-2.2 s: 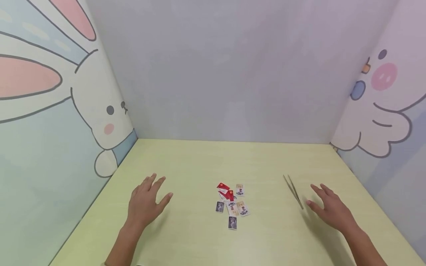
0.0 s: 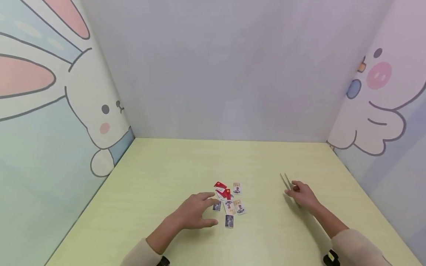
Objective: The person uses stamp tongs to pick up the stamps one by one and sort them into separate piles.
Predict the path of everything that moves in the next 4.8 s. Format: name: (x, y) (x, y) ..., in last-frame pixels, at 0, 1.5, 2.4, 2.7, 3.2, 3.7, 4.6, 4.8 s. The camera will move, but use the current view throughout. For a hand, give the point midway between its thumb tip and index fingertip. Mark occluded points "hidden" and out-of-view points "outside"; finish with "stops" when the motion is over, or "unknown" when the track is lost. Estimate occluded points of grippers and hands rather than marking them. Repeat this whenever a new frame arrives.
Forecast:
metal stamp tongs: (290, 188) (289, 188) (289, 182) (289, 184) (283, 188) (274, 194) (256, 206) (254, 208)
left hand: (219, 216) (228, 227) stops
right hand: (292, 188) (292, 191) (297, 187) (295, 189) (288, 193) (278, 200) (261, 211) (259, 213)

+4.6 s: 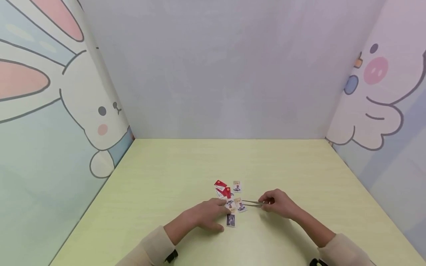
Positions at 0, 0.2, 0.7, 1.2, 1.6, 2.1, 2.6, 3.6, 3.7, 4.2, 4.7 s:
metal stamp tongs: (257, 203) (255, 206) (252, 205) (250, 206) (254, 208) (255, 207) (261, 197) (266, 186) (267, 184) (275, 181) (283, 176)
white and orange figure stamp: (231, 205) (231, 205) (231, 205) (231, 206) (234, 207) (237, 204) (241, 192) (250, 180) (251, 178) (259, 174) (269, 169)
left hand: (227, 225) (227, 225) (227, 225) (228, 225) (226, 221) (227, 222) (225, 228) (227, 238) stops
right hand: (262, 209) (260, 211) (255, 211) (255, 211) (258, 212) (261, 212) (266, 202) (272, 190) (274, 189) (282, 186) (290, 181)

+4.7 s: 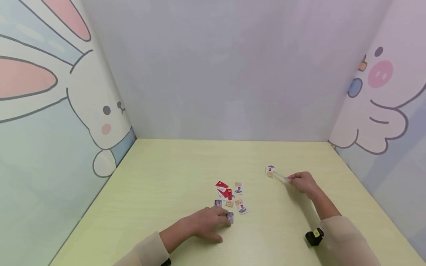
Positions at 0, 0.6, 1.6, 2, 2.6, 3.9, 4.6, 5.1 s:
metal stamp tongs: (285, 178) (289, 172) (294, 178) (290, 182) (279, 188) (257, 207) (253, 216) (249, 216)
right hand: (292, 184) (296, 178) (301, 183) (297, 187) (285, 194) (264, 212) (258, 219) (253, 221)

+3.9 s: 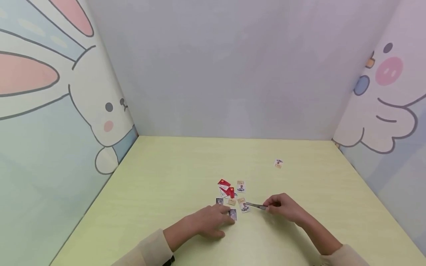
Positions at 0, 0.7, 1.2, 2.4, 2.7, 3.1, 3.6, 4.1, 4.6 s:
metal stamp tongs: (260, 206) (255, 215) (252, 215) (253, 216) (254, 216) (258, 216) (263, 208) (265, 198) (268, 192)
dark navy stamp: (232, 214) (232, 214) (233, 215) (235, 213) (236, 214) (240, 212) (245, 203) (248, 192) (253, 186)
left hand: (230, 234) (230, 234) (230, 234) (230, 228) (229, 226) (229, 222) (228, 214) (227, 207) (225, 204)
right hand: (267, 212) (261, 219) (256, 220) (259, 221) (261, 222) (265, 222) (269, 213) (271, 203) (275, 197)

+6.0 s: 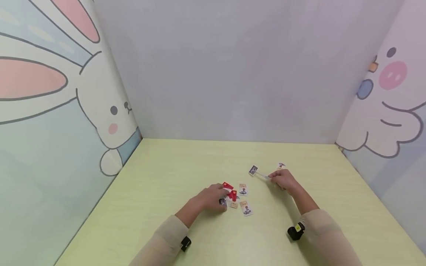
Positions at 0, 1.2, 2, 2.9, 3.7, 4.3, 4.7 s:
metal stamp tongs: (266, 177) (262, 173) (259, 179) (255, 186) (249, 187) (245, 188) (244, 189)
right hand: (272, 181) (266, 176) (265, 182) (261, 190) (253, 192) (250, 192) (250, 194)

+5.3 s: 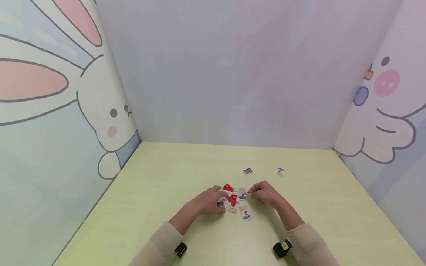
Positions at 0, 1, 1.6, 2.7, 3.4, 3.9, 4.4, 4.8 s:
metal stamp tongs: (244, 194) (244, 184) (240, 179) (234, 177) (235, 178) (238, 181) (241, 185) (241, 188)
red and white flag stamp: (228, 189) (228, 179) (225, 174) (221, 171) stops
left hand: (227, 207) (224, 211) (223, 218) (221, 224) stops
right hand: (252, 197) (251, 187) (246, 182) (239, 181) (239, 183) (243, 185) (245, 190) (246, 193)

